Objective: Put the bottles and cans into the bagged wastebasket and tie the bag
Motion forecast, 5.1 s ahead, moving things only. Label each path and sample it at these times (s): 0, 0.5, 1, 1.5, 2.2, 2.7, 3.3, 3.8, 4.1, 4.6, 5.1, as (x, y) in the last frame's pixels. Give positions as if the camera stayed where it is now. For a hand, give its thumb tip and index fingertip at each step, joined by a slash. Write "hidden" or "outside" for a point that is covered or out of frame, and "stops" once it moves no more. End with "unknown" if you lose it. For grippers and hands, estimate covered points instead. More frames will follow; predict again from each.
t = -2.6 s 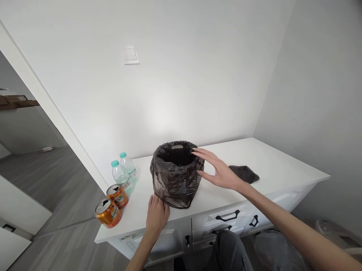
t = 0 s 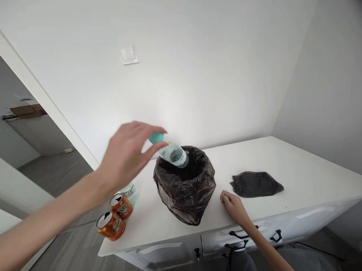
clear bottle with teal cap: (172, 153) (177, 163) hidden hidden hidden hidden hidden hidden hidden hidden hidden
clear bottle with teal cap: (129, 191) (129, 191) (129, 191) (129, 191) (129, 191) (129, 191) (128, 181) (166, 171) (194, 165) (195, 175) (195, 175)
translucent black bin liner: (185, 185) (185, 185) (185, 178) (190, 179) (185, 178) stops
left hand: (175, 142)/(168, 137) (183, 167)/(181, 163) (172, 159)/(174, 150) (134, 172)/(137, 169) (172, 147)/(172, 149) (163, 153)/(159, 155) (130, 168)/(128, 162) unknown
right hand: (223, 198)/(224, 204) (224, 197)/(225, 203) (224, 198)/(224, 204) (220, 193)/(216, 192) (217, 195)/(213, 198) (217, 195)/(213, 197) (217, 195)/(214, 198) (218, 194)/(214, 196) (218, 193)/(214, 196) (218, 195)/(214, 197) (217, 196)/(214, 199)

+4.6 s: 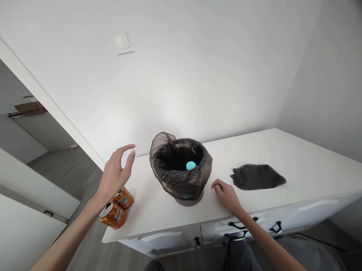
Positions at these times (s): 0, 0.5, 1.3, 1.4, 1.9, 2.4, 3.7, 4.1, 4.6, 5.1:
orange soda can: (124, 199) (124, 199) (139, 190) (139, 190) (137, 153) (168, 165) stops
orange soda can: (114, 215) (114, 215) (114, 215) (114, 215) (114, 215) (114, 215) (184, 150) (185, 161) stops
left hand: (136, 154)/(136, 146) (127, 204)/(125, 186) (139, 186)/(140, 177) (140, 186)/(141, 176) (130, 160)/(121, 141) (140, 170)/(137, 158) (188, 154)/(193, 142) (131, 176)/(134, 165) (147, 208)/(146, 196) (149, 208)/(146, 196)

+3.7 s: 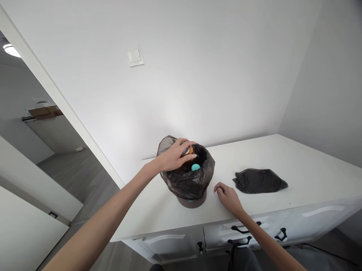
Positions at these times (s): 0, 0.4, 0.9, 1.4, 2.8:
orange soda can: (189, 151) (189, 162) stops
left hand: (194, 154)/(197, 144) (141, 174)/(143, 164) (153, 208)/(151, 196) (154, 207)/(152, 197) (159, 157)/(159, 171)
right hand: (219, 190)/(216, 193) (219, 191)/(215, 194) (220, 192)/(216, 195) (219, 192)/(216, 195) (216, 156)/(216, 159)

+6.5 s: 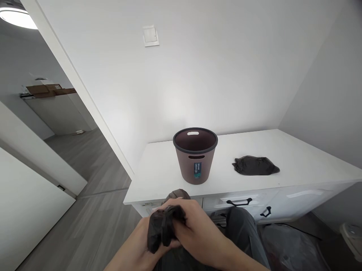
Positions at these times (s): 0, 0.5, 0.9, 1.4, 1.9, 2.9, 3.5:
translucent black bin liner: (171, 237) (190, 234) (211, 235) (224, 245) (228, 240) (225, 237) (217, 241)
left hand: (177, 246)/(178, 221) (153, 202)/(158, 203) (170, 194)/(175, 196) (178, 214)/(179, 206) unknown
right hand: (169, 223)/(159, 230) (235, 183)/(236, 197) (262, 183)/(261, 202) (294, 187)/(289, 209) (306, 191)/(292, 199) (281, 201)/(280, 211) (221, 213)/(206, 202)

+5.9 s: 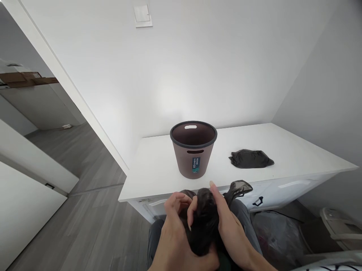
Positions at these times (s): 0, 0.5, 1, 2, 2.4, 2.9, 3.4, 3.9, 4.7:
translucent black bin liner: (206, 230) (218, 236) (216, 224) (200, 207) (161, 196) (151, 172) (153, 172) (151, 173) (191, 240)
left hand: (205, 237)/(185, 197) (197, 217)/(206, 224) (212, 212)/(208, 220) (198, 191)/(200, 197) (151, 156)/(161, 163) (140, 140)/(145, 145) (130, 145)/(134, 150) (124, 141)/(132, 148) (175, 195)/(181, 197)
right hand: (210, 183)/(183, 215) (206, 182)/(213, 212) (207, 184)/(199, 187) (202, 178)/(199, 176) (157, 158)/(152, 162) (157, 153)/(146, 145) (174, 161)/(165, 159) (181, 176)/(173, 169) (199, 227)/(201, 231)

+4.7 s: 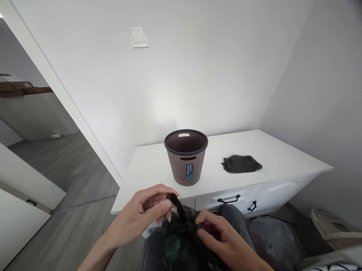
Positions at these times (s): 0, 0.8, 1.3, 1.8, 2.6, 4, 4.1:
translucent black bin liner: (186, 242) (230, 144) (219, 140) (220, 141) (223, 143) stops
left hand: (170, 199)/(176, 202) (159, 177)/(159, 181) (158, 175)/(158, 181) (158, 176)/(159, 182) (160, 179)/(161, 184) stops
right hand: (193, 231)/(196, 235) (237, 125)/(238, 129) (222, 125)/(224, 125) unknown

